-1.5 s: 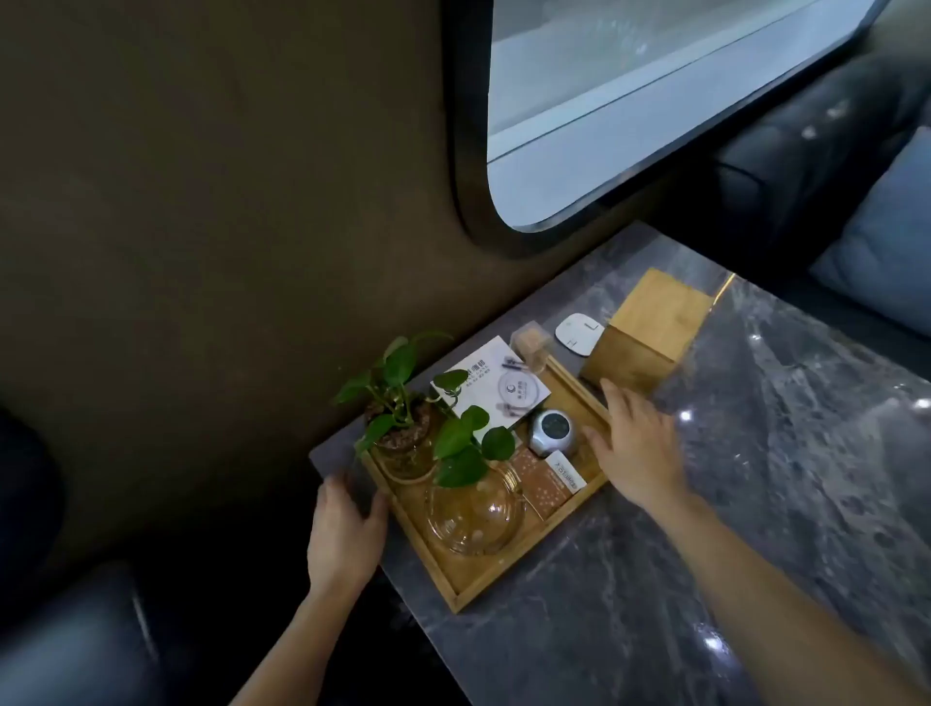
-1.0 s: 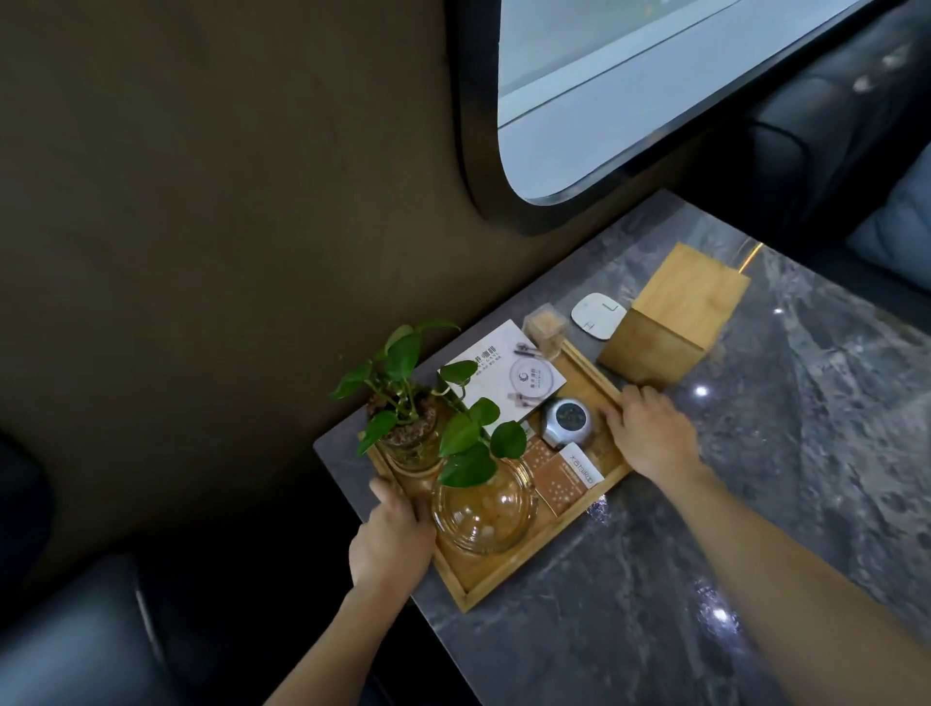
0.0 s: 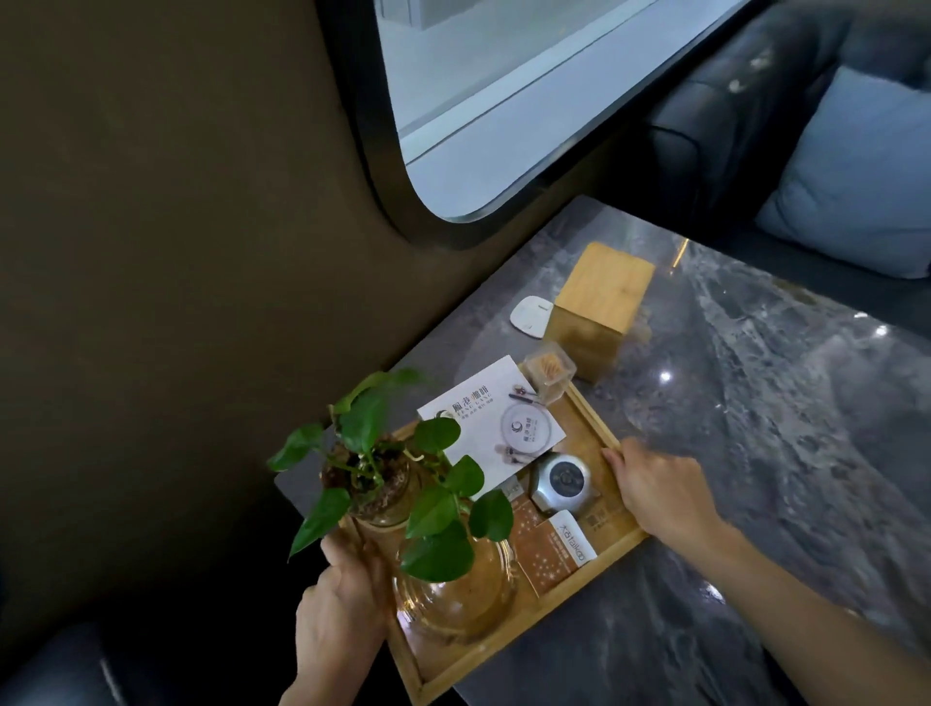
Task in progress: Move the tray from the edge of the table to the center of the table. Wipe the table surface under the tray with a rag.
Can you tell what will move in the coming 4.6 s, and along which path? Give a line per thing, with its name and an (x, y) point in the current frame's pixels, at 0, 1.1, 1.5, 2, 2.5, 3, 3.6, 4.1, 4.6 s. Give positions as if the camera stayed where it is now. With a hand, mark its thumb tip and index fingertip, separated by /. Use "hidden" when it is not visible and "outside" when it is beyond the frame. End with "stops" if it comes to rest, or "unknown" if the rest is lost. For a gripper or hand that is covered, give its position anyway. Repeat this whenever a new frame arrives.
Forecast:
wooden tray with plant and tabletop items: (487, 524) (748, 467) (742, 462) (757, 457) stops
purple rag: hidden (792, 696) (792, 696) (792, 696) outside (779, 686) (582, 510) (553, 429) (482, 446)
left hand: (375, 542)/(351, 549) (633, 414)/(614, 395) (628, 411)/(617, 398) (643, 428)/(621, 410) (634, 580)/(607, 505) (636, 600)/(604, 522) (413, 482)/(383, 443) (402, 470)/(375, 442) (370, 466)/(366, 429)
right hand: (603, 451)/(635, 473) (904, 483)/(920, 507) (892, 476)/(904, 499) (919, 521)/outside (822, 676)/(893, 662) outside/(843, 678) (576, 534)/(586, 477) (539, 410)/(543, 381) (436, 467)/(434, 427)

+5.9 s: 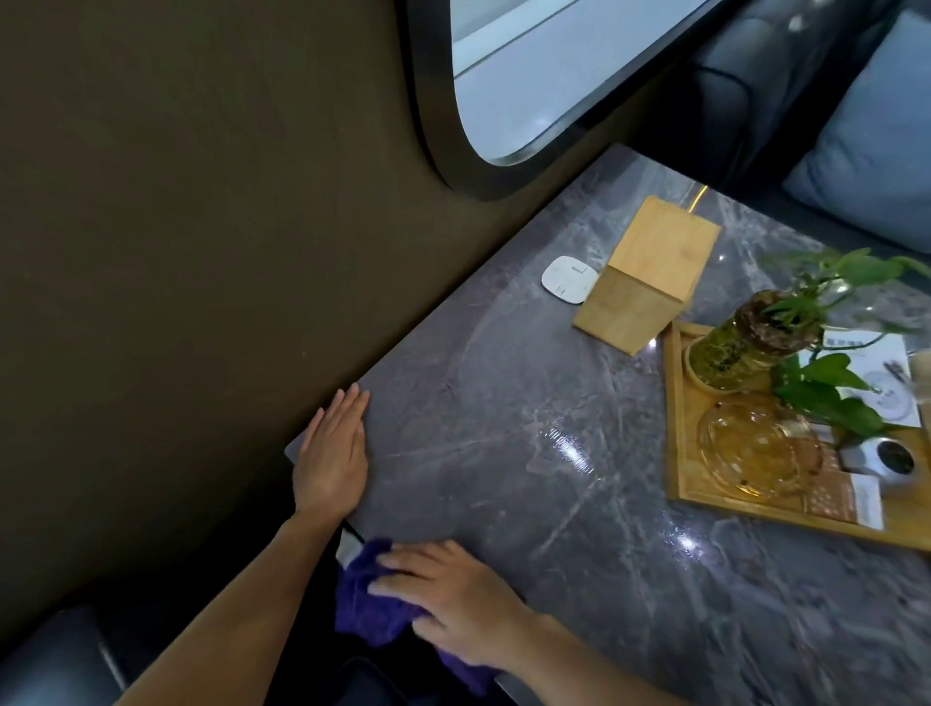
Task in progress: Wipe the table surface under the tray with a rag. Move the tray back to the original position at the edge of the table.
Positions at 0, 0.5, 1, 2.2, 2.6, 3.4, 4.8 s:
wooden tray with plant and tabletop items: (812, 434) (812, 434) (812, 434) (812, 434) (812, 434) (806, 443) (664, 559)
purple rag: (400, 607) (599, 386) (444, 505) (844, 656) (859, 692) (837, 638) (837, 638)
left hand: (357, 418)/(359, 385) (357, 421)/(359, 386) (361, 424)/(360, 385) (657, 514)/(625, 449) (661, 477)/(624, 463) (694, 407)/(666, 397) (539, 535)/(522, 541)
right hand: (415, 620)/(372, 586) (580, 390)/(588, 344) (465, 530)/(438, 489) (873, 691)/(879, 631) (873, 676)/(876, 642) outside (801, 550)/(826, 567)

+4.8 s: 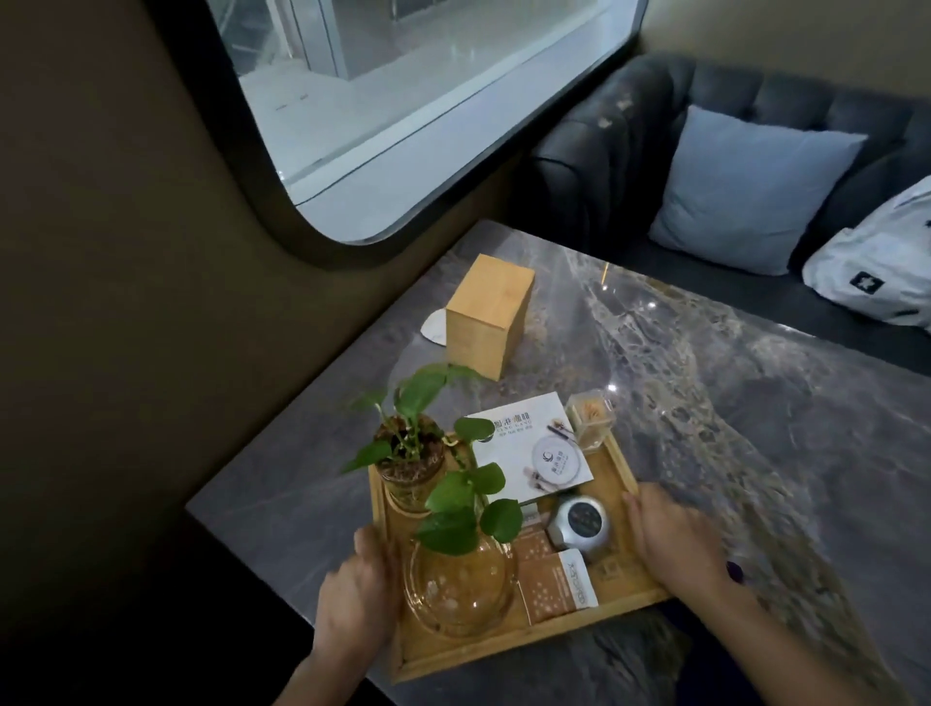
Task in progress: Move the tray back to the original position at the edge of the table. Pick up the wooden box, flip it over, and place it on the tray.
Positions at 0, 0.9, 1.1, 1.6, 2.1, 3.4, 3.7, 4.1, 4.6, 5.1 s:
wooden tray with plant and tabletop items: (512, 543) (375, 516) (377, 515) (380, 507) (336, 463) (321, 447) stops
left hand: (398, 537)/(381, 544) (282, 574)/(270, 592) (285, 571)/(271, 586) (365, 625)/(256, 590) (310, 578)/(228, 559) (445, 333)/(431, 328) (514, 327)/(465, 267) (505, 314)/(453, 275) (464, 309)/(448, 302) (435, 247)/(459, 289)
right hand: (631, 519)/(647, 528) (450, 417)/(467, 412) (453, 432)/(454, 413) (495, 486)/(472, 418) (450, 448)/(438, 395) (491, 302)/(492, 297) (514, 277)/(549, 263) (499, 271)/(505, 266) (512, 297)/(510, 303) (527, 272)/(536, 241)

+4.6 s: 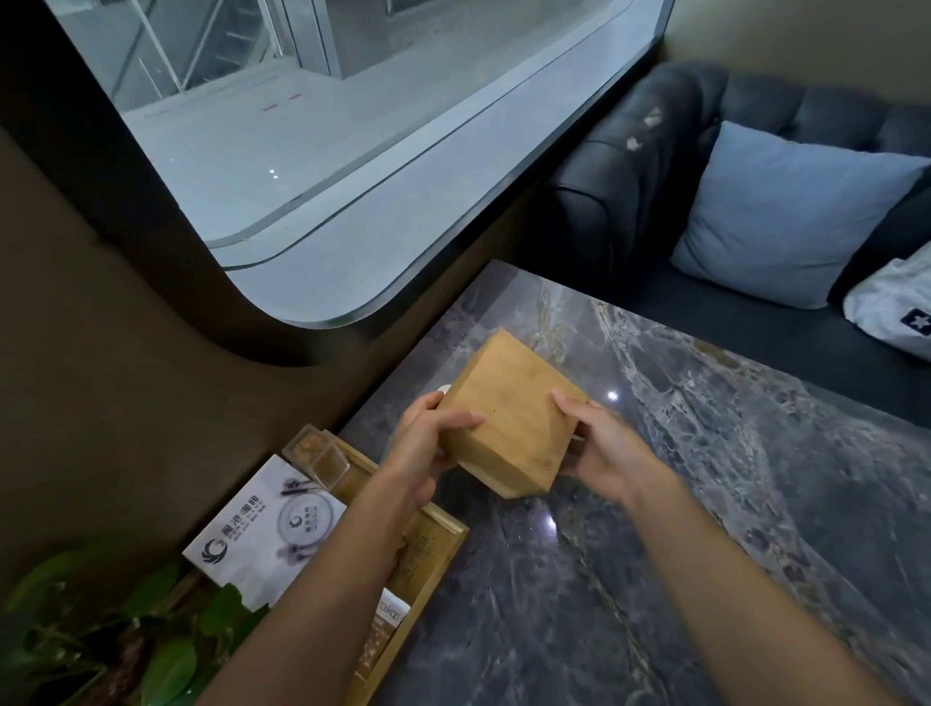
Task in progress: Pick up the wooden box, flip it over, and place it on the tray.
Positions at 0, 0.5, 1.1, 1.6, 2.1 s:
wooden tissue box: (511, 415) (507, 405) (479, 420) (462, 432) (446, 427)
left hand: (485, 417)/(461, 393) (447, 346)/(477, 384) (438, 368)/(442, 360) (439, 366)/(431, 346) (493, 476)/(414, 426)
right hand: (547, 396)/(540, 395) (575, 382)/(582, 331) (501, 420)/(509, 388) (511, 420)/(523, 408) (493, 397)/(493, 390)

